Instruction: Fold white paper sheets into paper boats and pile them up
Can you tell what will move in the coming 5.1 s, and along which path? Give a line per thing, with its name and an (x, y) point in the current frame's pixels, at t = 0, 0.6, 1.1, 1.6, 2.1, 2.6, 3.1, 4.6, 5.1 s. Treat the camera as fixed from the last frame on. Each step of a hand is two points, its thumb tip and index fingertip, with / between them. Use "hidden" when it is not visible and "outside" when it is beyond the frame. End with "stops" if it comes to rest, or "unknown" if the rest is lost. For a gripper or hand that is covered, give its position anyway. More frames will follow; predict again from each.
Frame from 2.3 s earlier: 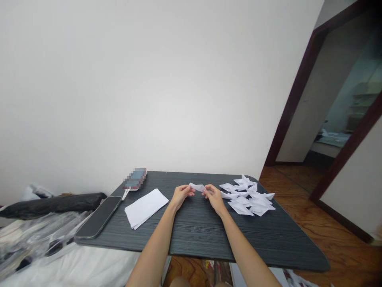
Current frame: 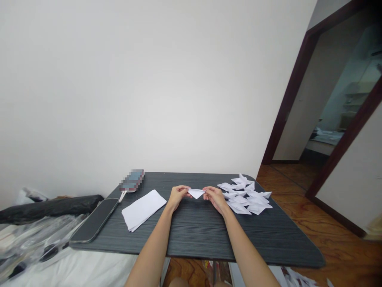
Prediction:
white paper folded into a boat: (196, 193) (199, 187) (195, 192) (196, 192) (196, 192) (198, 188) (196, 183) (195, 188) (195, 189)
left hand: (190, 190)/(192, 189) (191, 189)/(193, 189) (188, 193)/(190, 196) (193, 201)/(193, 203) (196, 195)/(195, 197) (196, 191)/(194, 194) (195, 189)/(194, 192) (192, 184)/(195, 186) (195, 187)/(195, 188)
right hand: (206, 190)/(204, 190) (206, 188)/(205, 187) (206, 194)/(204, 196) (205, 201)/(202, 201) (201, 201)/(200, 199) (204, 190)/(203, 192) (196, 187)/(195, 191) (200, 189)/(196, 186) (201, 189)/(196, 186)

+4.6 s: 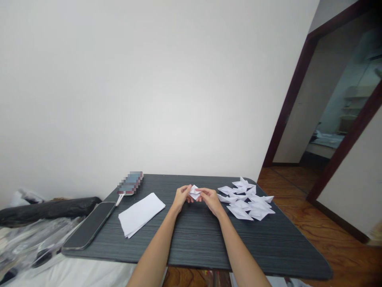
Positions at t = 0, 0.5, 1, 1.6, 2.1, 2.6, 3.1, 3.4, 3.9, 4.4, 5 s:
left hand: (192, 187)/(195, 190) (195, 191)/(195, 192) (195, 192)/(195, 192) (195, 193)/(196, 191) (196, 194)/(196, 192) (197, 194)/(197, 192) (197, 195)/(197, 193) (195, 192)/(196, 194) (198, 195)/(194, 184) (195, 194)/(198, 191) (193, 190)/(195, 190)

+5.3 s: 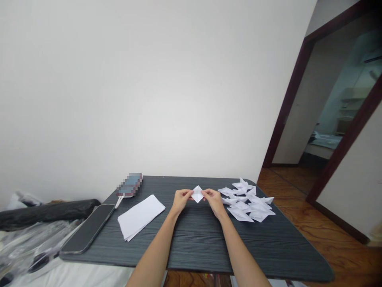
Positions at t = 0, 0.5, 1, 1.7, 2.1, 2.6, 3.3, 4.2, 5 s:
left hand: (193, 192)/(196, 193) (195, 195)/(198, 193) (196, 195)/(198, 195) (197, 198)/(196, 189) (196, 197)/(194, 187) (193, 195)/(195, 192) (194, 193)/(198, 194) (192, 193)/(196, 199) (196, 196)/(197, 203)
right hand: (202, 192)/(202, 194) (200, 195)/(199, 194) (200, 192)/(202, 196) (200, 195)/(204, 192) (200, 196)/(201, 192) (201, 198)/(198, 192) (201, 195)/(196, 194) (201, 199)/(198, 198) (203, 192)/(199, 195)

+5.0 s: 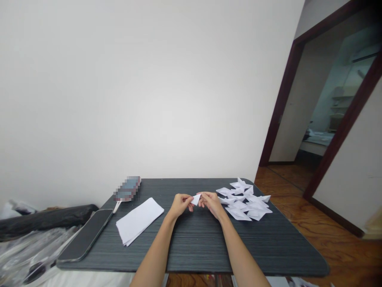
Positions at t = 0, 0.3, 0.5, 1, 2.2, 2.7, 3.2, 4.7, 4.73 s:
left hand: (194, 197)/(196, 204) (195, 199)/(197, 206) (195, 199)/(197, 205) (197, 200)/(199, 195) (196, 199)/(196, 192) (195, 198)/(196, 190) (193, 194)/(195, 191) (197, 197)/(198, 198) (197, 197)/(198, 197)
right hand: (202, 193)/(197, 196) (201, 194)/(198, 197) (200, 193)/(198, 196) (195, 197)/(194, 191) (196, 196)/(194, 189) (197, 198)/(193, 190) (198, 195)/(194, 191) (196, 194)/(194, 195) (196, 194)/(194, 195)

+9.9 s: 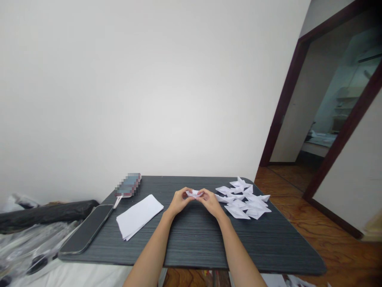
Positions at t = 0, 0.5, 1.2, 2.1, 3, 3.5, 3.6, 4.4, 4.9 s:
white paper folded into a boat: (194, 194) (195, 195) (194, 193) (192, 198) (195, 196) (213, 203) (214, 206) (217, 206) (217, 206)
left hand: (195, 198)/(193, 194) (194, 200)/(197, 195) (193, 195)/(192, 189) (193, 199)/(193, 198) (187, 193)/(189, 191) (187, 193)/(189, 196) (186, 192)/(189, 196) (163, 208)/(159, 199) (164, 210)/(163, 205)
right hand: (198, 198)/(198, 195) (199, 200)/(198, 199) (198, 195)/(198, 195) (194, 198)/(193, 198) (200, 194)/(197, 192) (221, 202)/(215, 195) (225, 204)/(221, 196) (200, 208)/(193, 208) (200, 207)/(193, 207)

